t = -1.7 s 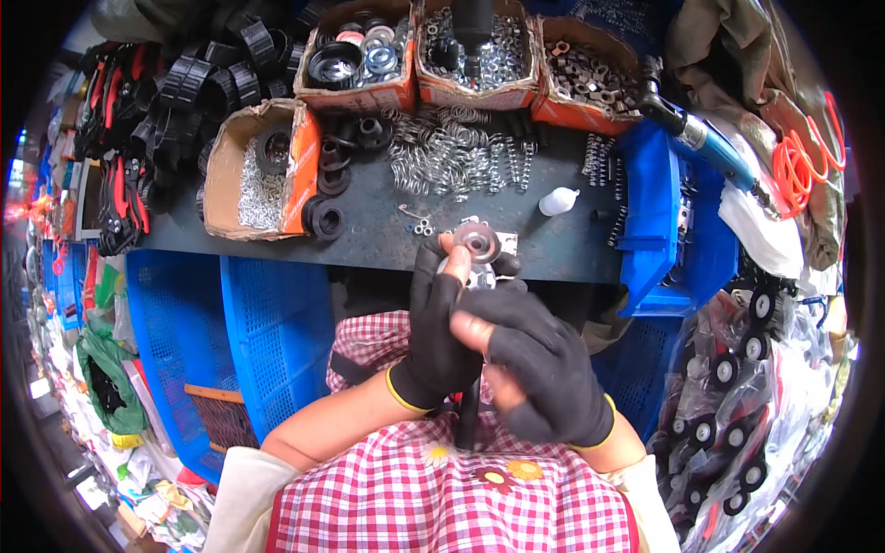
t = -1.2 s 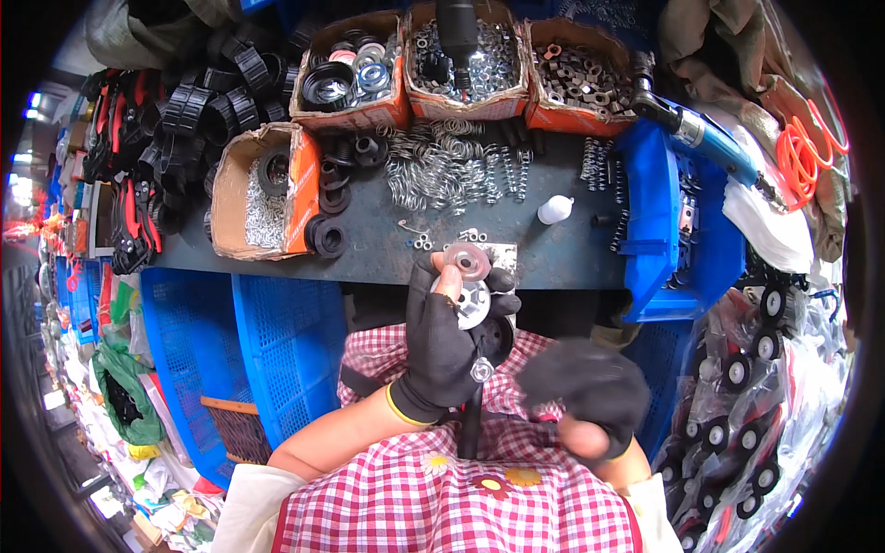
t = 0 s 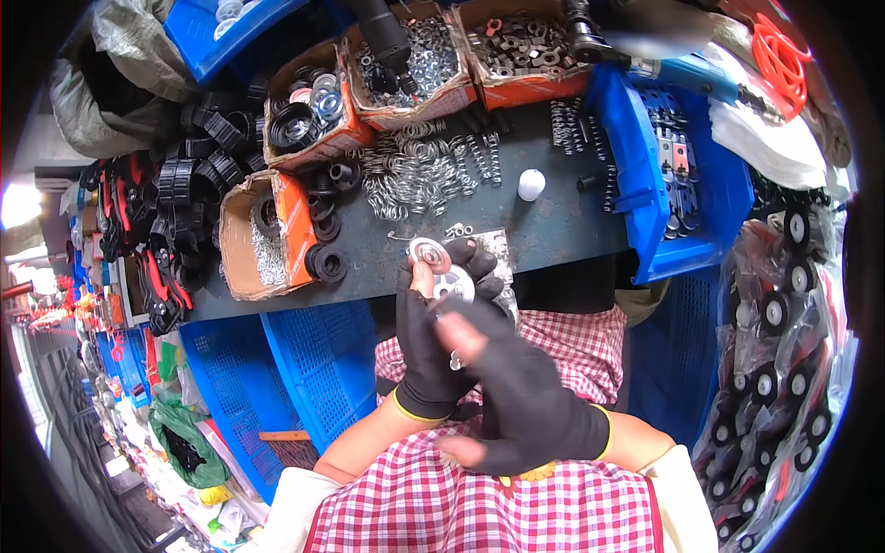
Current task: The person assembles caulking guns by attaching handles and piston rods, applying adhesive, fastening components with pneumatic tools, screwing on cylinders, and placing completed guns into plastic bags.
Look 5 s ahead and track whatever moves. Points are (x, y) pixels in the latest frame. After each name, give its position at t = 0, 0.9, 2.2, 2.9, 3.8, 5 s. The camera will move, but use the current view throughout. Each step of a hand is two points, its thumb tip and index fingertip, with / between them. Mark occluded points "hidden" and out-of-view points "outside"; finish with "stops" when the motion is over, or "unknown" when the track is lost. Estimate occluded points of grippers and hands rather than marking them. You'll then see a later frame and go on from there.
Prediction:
caulking gun frame with red handle and steel rod: (477, 333) (477, 333) (475, 347) (463, 354) (459, 352) (491, 327)
round metal washer disc: (430, 256) (401, 299) (422, 376) (451, 351) (458, 354) hidden
white plastic piston disc: (452, 286) (381, 339) (456, 358) (449, 350) (472, 349) (473, 363)
small metal nut: (458, 361) hidden (553, 299) (455, 346) (464, 354) hidden
left hand: (405, 267)/(453, 253) (378, 319)/(375, 308) (481, 383)/(418, 331) (489, 371)/(423, 275) (505, 390)/(455, 293) (499, 281)/(499, 264)
right hand: (472, 423)/(455, 354) (481, 328)/(468, 307) (559, 312)/(553, 299) (483, 368)/(462, 356) (484, 407)/(459, 355) (455, 393)/(437, 390)

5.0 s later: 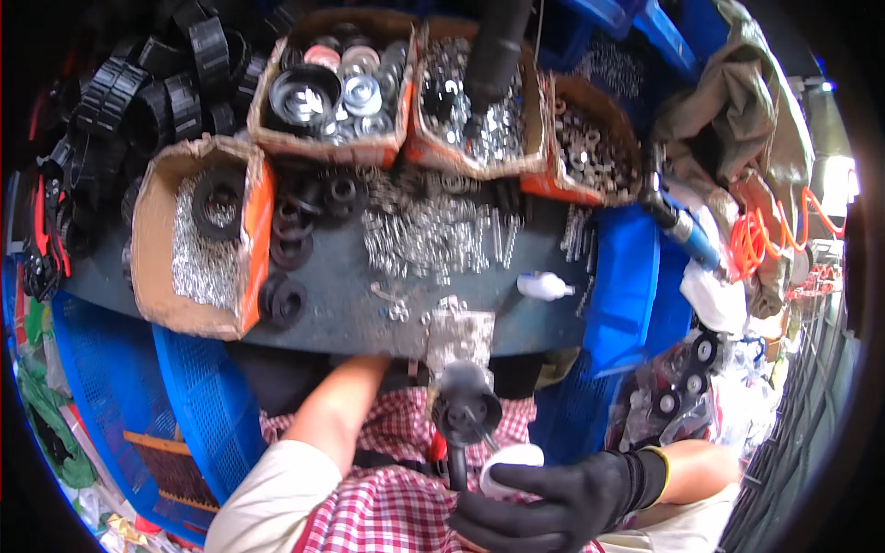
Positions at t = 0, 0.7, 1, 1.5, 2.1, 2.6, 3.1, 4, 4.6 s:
caulking gun frame with red handle and steel rod: (465, 408) (465, 408) (435, 455) hidden (302, 527) (828, 323) (745, 235) (378, 452) (430, 402)
white plastic piston disc: (513, 470) (509, 449) (442, 464) hidden hidden hidden hidden hidden (225, 2)
black plastic housing cover: hidden hidden hidden hidden hidden hidden hidden (353, 452) (412, 418)
left hand: (417, 329)/(418, 311) (413, 390)/(420, 366) (429, 445)/(435, 428) (186, 539)/(123, 498) (426, 487)/(382, 450) unknown
right hand: (506, 499)/(493, 500) (533, 457)/(550, 409) (472, 411)/(476, 395) (464, 551)/(473, 536) outside/(369, 368) (659, 239)/(485, 38) (746, 372)/(540, 149) (683, 380)/(696, 358) (693, 142)/(700, 136)

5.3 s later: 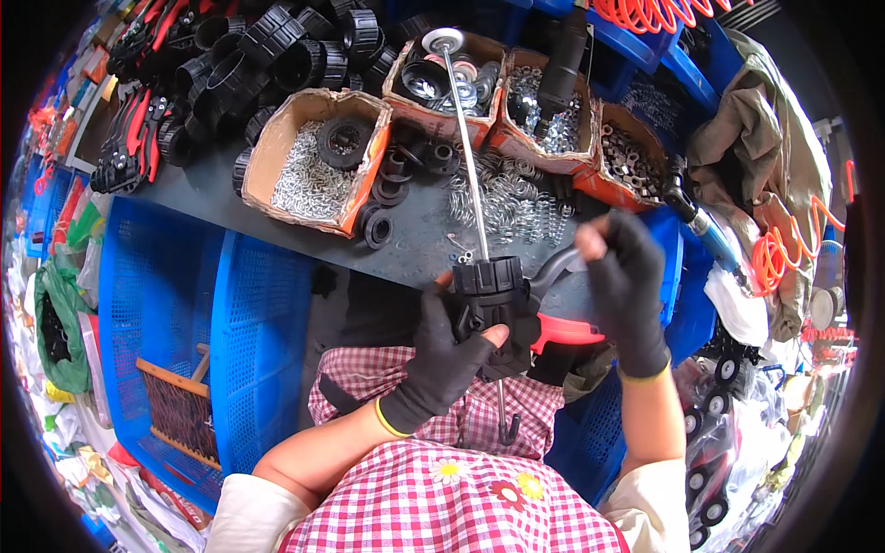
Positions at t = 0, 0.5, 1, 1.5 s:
caulking gun frame with red handle and steel rod: (495, 301) (483, 297) (480, 301) (471, 310)
white plastic piston disc: (442, 41) (429, 42) (422, 45) hidden
black plastic housing cover: (503, 336) (490, 341) (488, 346) (473, 342)
black pneumatic screwdriver: (564, 62) (565, 46) (711, 195) (668, 455)
left hand: (500, 328)/(453, 272) (510, 325)/(495, 278) (510, 319)/(497, 282) (363, 177)/(345, 174)
right hand: (576, 242)/(582, 239) (535, 60)/(573, 61) (766, 177)/(758, 111) (659, 494)/(754, 385)

